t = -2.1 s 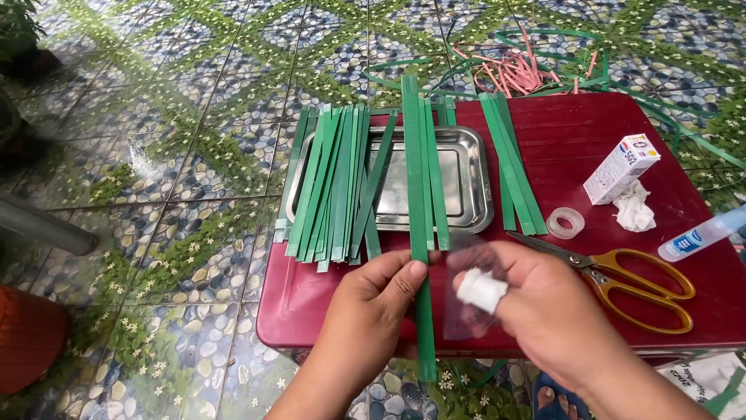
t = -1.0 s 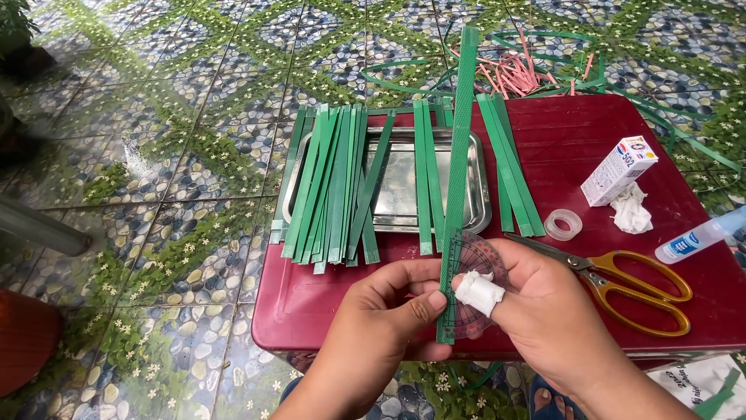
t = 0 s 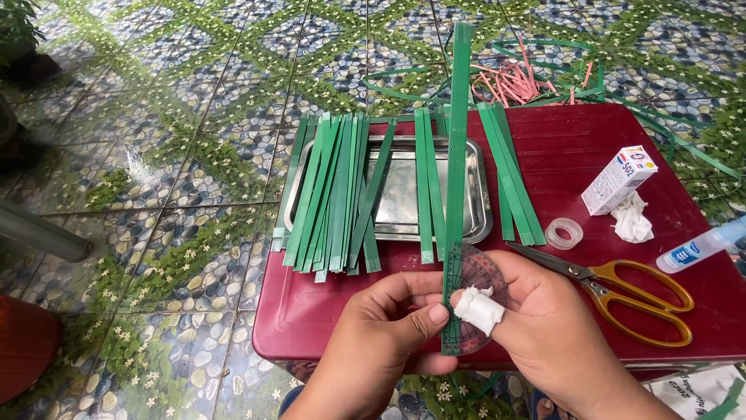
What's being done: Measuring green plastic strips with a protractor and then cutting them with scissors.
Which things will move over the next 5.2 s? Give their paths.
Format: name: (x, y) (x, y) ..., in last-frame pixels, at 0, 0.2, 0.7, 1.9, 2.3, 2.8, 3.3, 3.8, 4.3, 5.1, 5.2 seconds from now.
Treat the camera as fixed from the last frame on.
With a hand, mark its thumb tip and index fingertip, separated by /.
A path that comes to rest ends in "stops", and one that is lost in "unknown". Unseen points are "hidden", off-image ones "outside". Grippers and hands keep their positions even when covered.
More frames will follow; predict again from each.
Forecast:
green plastic strip: (457, 189) (456, 191) (461, 188) (461, 188) (462, 192) (462, 192) (462, 191) (461, 192) (458, 195) (453, 197) (441, 204)
clear plastic protractor: (474, 299) (474, 299) (475, 300) (477, 301) (477, 302) (479, 302) (480, 301) (479, 300) (477, 301) (473, 307) (464, 313)
left hand: (447, 310)/(455, 287) (448, 316)/(449, 285) (449, 312)/(454, 287) (452, 316)/(455, 289) (449, 319)/(455, 289) (451, 320)/(456, 291) (452, 321)/(456, 290) (453, 323)/(454, 291) (453, 321)/(451, 290) (430, 291)/(443, 274) (425, 286)/(439, 268)
right hand: (452, 296)/(443, 275) (454, 297)/(441, 267) (454, 300)/(443, 266) (455, 301)/(444, 272) (457, 298)/(446, 272) (458, 296)/(446, 272) (458, 295)/(446, 272) (458, 296)/(447, 272) (456, 296)/(442, 273) (450, 302)/(440, 277) (441, 313)/(435, 292)

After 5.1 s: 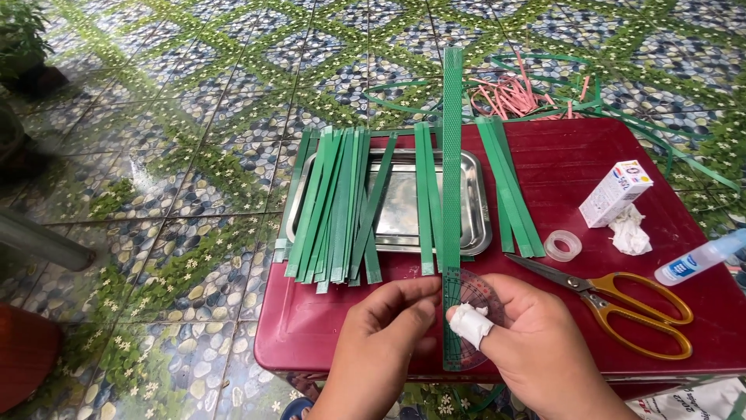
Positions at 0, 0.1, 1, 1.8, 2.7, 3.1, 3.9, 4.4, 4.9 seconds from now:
green plastic strip: (452, 210) (440, 218) (414, 233) (408, 243) (473, 271) stops
clear plastic protractor: (473, 320) (464, 325) (452, 339) (447, 344) (494, 283) stops
left hand: (430, 304)/(443, 286) (425, 298)/(439, 280) (420, 302)/(450, 286) (406, 306)/(441, 298) (453, 331)/(476, 348) (454, 333)/(476, 357) stops
right hand: (450, 314)/(441, 289) (441, 325)/(435, 304) (431, 347)/(419, 313) (427, 351)/(433, 338) (480, 278)/(475, 274) (478, 278)/(475, 280) (476, 279)/(474, 286) (476, 279)/(471, 282) (478, 278)/(476, 288)

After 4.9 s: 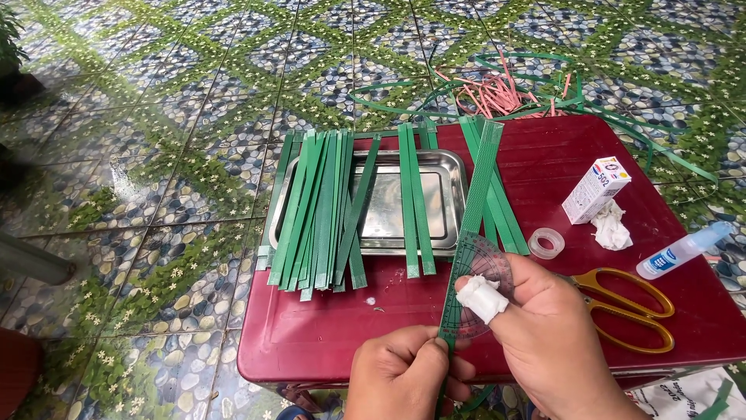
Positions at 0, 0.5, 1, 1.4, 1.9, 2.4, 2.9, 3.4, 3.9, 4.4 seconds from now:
green plastic strip: (458, 278) (458, 279) (438, 315) (411, 337) (410, 341) (405, 339) (411, 330) (441, 338) stops
clear plastic protractor: (478, 286) (478, 287) (457, 317) (435, 342) (436, 343) (431, 344) (473, 293) (475, 286) stops
left hand: (440, 341)/(468, 358) (442, 342)/(470, 353) (414, 316)/(436, 307) (399, 309)/(431, 293) (395, 312)/(429, 300) (384, 311)/(420, 297) (403, 317)/(435, 322) (435, 338)/(464, 345) stops
right hand: (463, 280)/(462, 290) (463, 281)/(462, 291) (436, 316)/(435, 315) (418, 351)/(406, 336) (416, 350)/(402, 323) (410, 358)/(415, 340) (461, 290)/(452, 263) (460, 281)/(456, 281) (458, 283)/(453, 286) (461, 282)/(460, 290)

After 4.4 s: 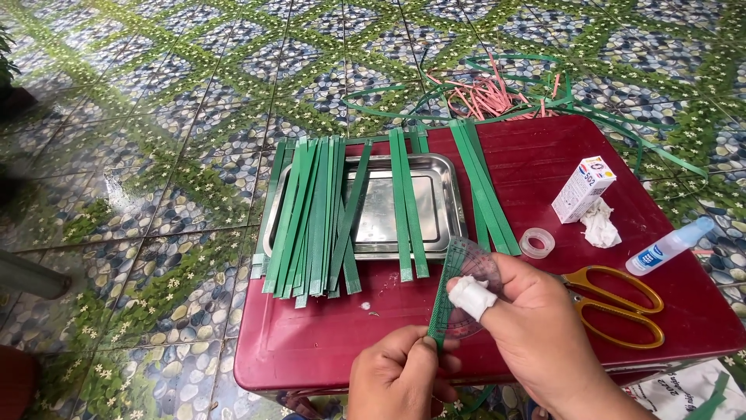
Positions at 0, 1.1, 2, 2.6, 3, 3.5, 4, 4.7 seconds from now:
green plastic strip: (435, 341) (379, 338) (472, 322) (410, 239) (414, 235) (419, 236) (418, 230) (417, 224)
clear plastic protractor: (467, 289) (491, 280) (526, 250) (443, 316) (444, 322) (448, 325) (450, 326) (448, 331)
left hand: (429, 339)/(459, 343) (372, 293)/(399, 308) (449, 392)/(446, 404) (414, 313)/(427, 291) (415, 320)/(426, 287) (421, 331)/(427, 289) (422, 335)/(427, 290) (426, 342)/(441, 294)
right hand: (452, 283)/(451, 292) (497, 272)/(483, 242) (526, 242)/(524, 215) (432, 307)/(421, 294) (428, 313)/(419, 300) (421, 320)/(414, 311) (423, 326)/(415, 315) (422, 333)/(409, 310)

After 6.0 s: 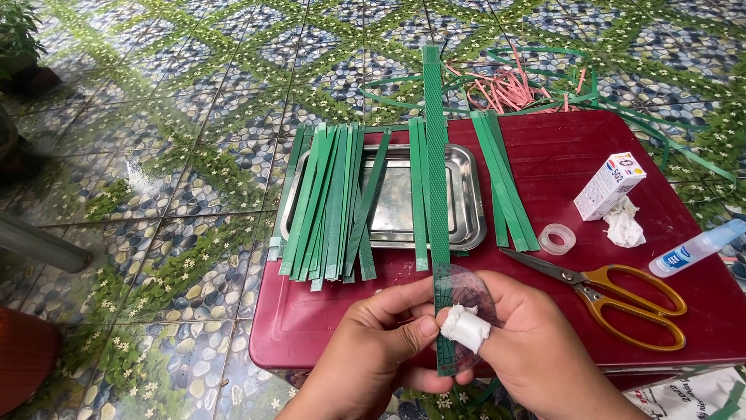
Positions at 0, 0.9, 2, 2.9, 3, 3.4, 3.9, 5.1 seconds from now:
green plastic strip: (438, 213) (432, 221) (410, 232) (402, 238) (403, 235) (416, 244) (474, 259) (469, 269)
clear plastic protractor: (464, 318) (461, 322) (447, 330) (439, 337) (437, 337) (483, 289) (490, 277) (486, 277)
left hand: (442, 322)/(459, 285) (425, 299)/(439, 290) (416, 296)/(445, 286) (402, 304)/(433, 297) (403, 303)/(429, 298) (404, 298)/(433, 305) (434, 325)/(466, 329) (437, 327)/(468, 328)
right hand: (437, 317)/(425, 297) (435, 321)/(423, 306) (442, 346)/(424, 298) (424, 348)/(422, 317) (424, 346)/(430, 334) (464, 287)/(465, 264) (469, 276)/(470, 272) (463, 279)/(462, 272)

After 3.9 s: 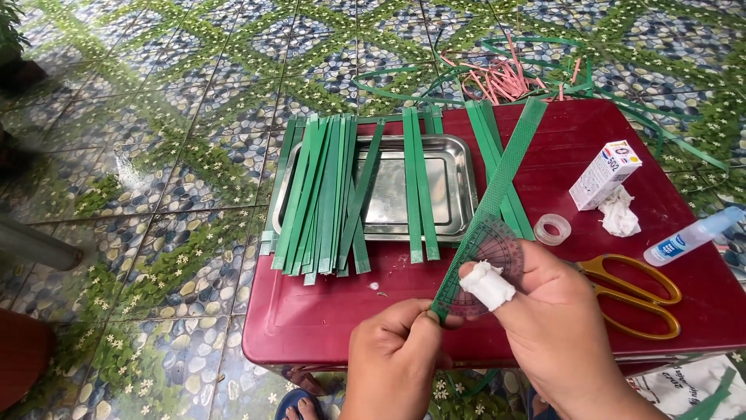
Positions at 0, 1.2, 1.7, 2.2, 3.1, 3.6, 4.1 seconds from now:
green plastic strip: (469, 251) (463, 261) (463, 261) (464, 261) (464, 263) (464, 263) (462, 270)
left hand: (429, 318)/(461, 321) (432, 319)/(463, 320) (431, 320)/(462, 320) (433, 320)/(461, 322) (433, 320)/(462, 324) (434, 322)/(463, 321) (428, 321)/(450, 300)

